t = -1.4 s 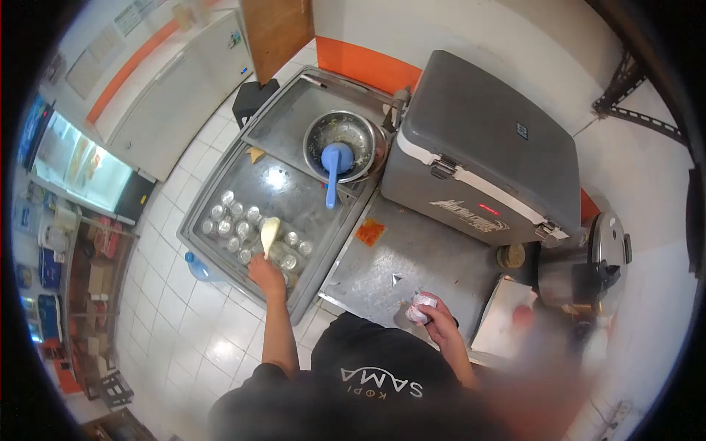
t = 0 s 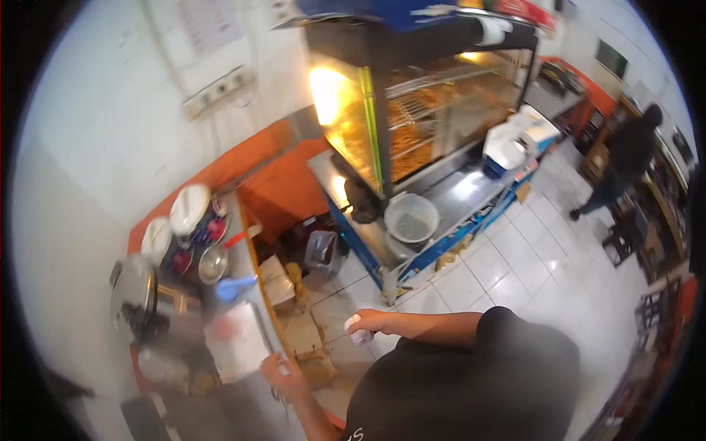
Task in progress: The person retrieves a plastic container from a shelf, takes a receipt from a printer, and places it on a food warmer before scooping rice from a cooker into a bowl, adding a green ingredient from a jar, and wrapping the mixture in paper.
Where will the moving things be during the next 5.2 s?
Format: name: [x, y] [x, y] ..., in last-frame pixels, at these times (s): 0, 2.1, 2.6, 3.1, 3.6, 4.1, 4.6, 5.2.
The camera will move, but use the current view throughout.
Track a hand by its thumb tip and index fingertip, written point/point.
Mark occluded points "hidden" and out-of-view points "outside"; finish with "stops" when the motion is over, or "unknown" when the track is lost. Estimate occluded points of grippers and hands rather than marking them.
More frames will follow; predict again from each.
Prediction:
right hand: [348, 332]/[349, 327] [337, 418]/[333, 413] [355, 426]/[331, 426] [341, 428]/[335, 422] [348, 427]/[332, 423] stops

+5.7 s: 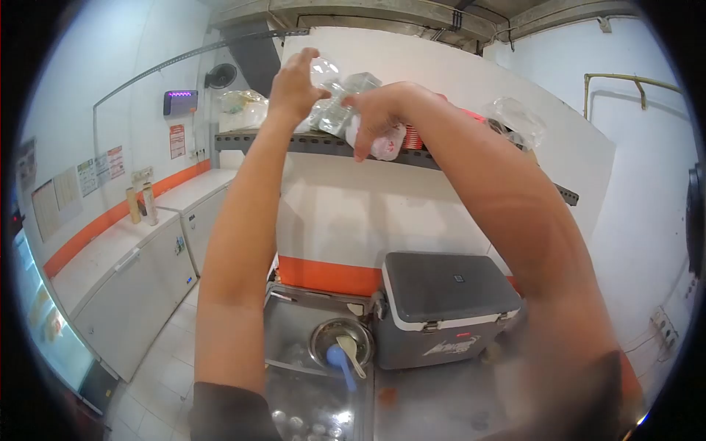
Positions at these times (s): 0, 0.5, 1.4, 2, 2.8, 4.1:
paper-wrapped rice ball: [378, 141] [353, 148] [372, 144] outside hidden hidden
clear plastic clamshell container: [323, 75] [330, 70] [287, 59] [547, 290] hidden hidden
bagged stack of clear containers: [349, 101] [356, 88] [331, 104] [457, 117] hidden hidden
left hand: [328, 92]/[315, 57] [335, 80]/[336, 49] [286, 87]/[283, 71] [519, 318]/[518, 351] unknown
right hand: [368, 160]/[356, 109] [343, 153]/[351, 138] [344, 149]/[364, 102] outside/[525, 436] unknown

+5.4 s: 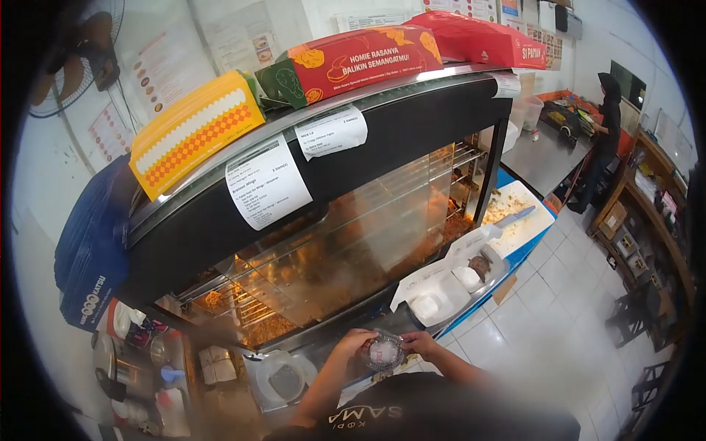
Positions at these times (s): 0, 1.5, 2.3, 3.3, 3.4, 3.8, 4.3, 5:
paper-wrapped rice ball: [383, 352] [384, 356] [388, 360] [384, 366] [386, 367] [384, 365] [379, 359] [388, 325]
clear plastic clamshell container: [383, 349] [384, 354] [388, 359] [384, 364] [386, 365] [384, 364] [379, 357] [389, 324]
left hand: [376, 335]/[377, 337] [375, 339]/[375, 339] [376, 347]/[378, 347] [374, 357]/[376, 356] [374, 357]/[375, 358] [370, 355]/[372, 357] [368, 343]/[371, 343] [395, 339]/[393, 318]
right hand: [400, 346]/[398, 339] [398, 344]/[397, 343] [400, 348]/[400, 349] [396, 354]/[396, 356] [396, 354]/[397, 356] [394, 354]/[396, 355] [394, 346]/[395, 347] [405, 330]/[401, 332]

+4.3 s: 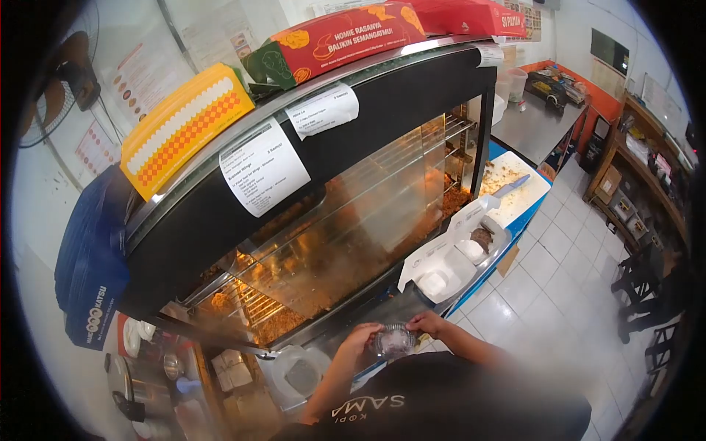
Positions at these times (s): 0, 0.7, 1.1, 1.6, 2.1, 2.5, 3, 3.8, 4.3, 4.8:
paper-wrapped rice ball: [393, 342] [398, 306] [396, 298] [418, 302] hidden hidden hidden hidden hidden hidden
clear plastic clamshell container: [393, 340] [399, 305] [396, 298] [418, 302] hidden hidden hidden hidden hidden hidden
left hand: [380, 326]/[382, 326] [406, 319]/[402, 298] [410, 317]/[404, 296] [477, 336]/[482, 333] [487, 319]/[485, 317] [537, 281]/[531, 283] [620, 207]/[619, 207] [619, 199]/[617, 201] [635, 171]/[634, 171] [634, 203]/[631, 204]
right hand: [406, 326]/[407, 328] [415, 309]/[412, 312] [438, 317]/[434, 317] [500, 328]/[497, 326] [596, 334]/[593, 332] [620, 290]/[616, 291] [652, 267]/[649, 269] [667, 204]/[666, 205] [673, 184]/[672, 184] [670, 180]/[668, 183]

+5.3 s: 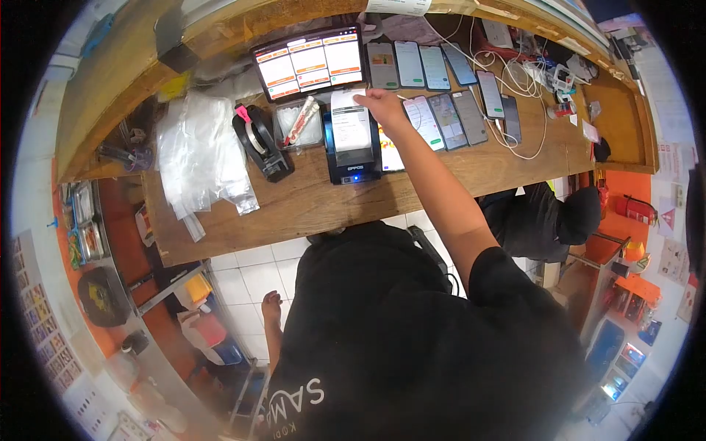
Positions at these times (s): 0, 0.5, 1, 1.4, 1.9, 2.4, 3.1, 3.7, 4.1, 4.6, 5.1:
printed order receipt: [351, 126] [351, 127] [335, 187] [344, 237] [387, 236] [384, 233] [403, 192] [446, 189] [435, 189] [416, 195] [302, 293]
torn-off receipt copy: hidden hidden hidden hidden [346, 231] [340, 223] [311, 83] [324, 0] outside outside outside
left hand: [278, 297]/[277, 291] [285, 302]/[283, 298] [268, 257]/[269, 257] [350, 221]/[355, 196] [357, 205]/[354, 204] [351, 191]/[347, 189] [289, 52]/[286, 46] outside outside outside [282, 296]/[285, 277]
right hand: [354, 98]/[359, 100] [355, 98]/[358, 98] [329, 216]/[326, 187] [354, 230]/[349, 218] [364, 203]/[364, 201] [355, 214]/[356, 202] [400, 158]/[397, 150] [453, 165]/[453, 158] [443, 162]/[441, 156] [424, 165]/[423, 160] [280, 269]/[269, 254]

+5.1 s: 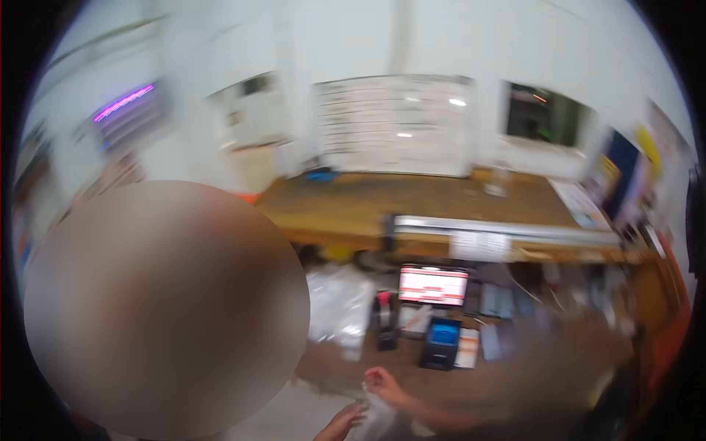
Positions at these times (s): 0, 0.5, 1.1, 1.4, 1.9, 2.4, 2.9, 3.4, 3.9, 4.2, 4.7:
printed order receipt: [375, 410] outside hidden hidden hidden hidden hidden hidden hidden hidden hidden
left hand: [359, 406]/[363, 402] outside unknown
right hand: [369, 389]/[369, 376] outside unknown

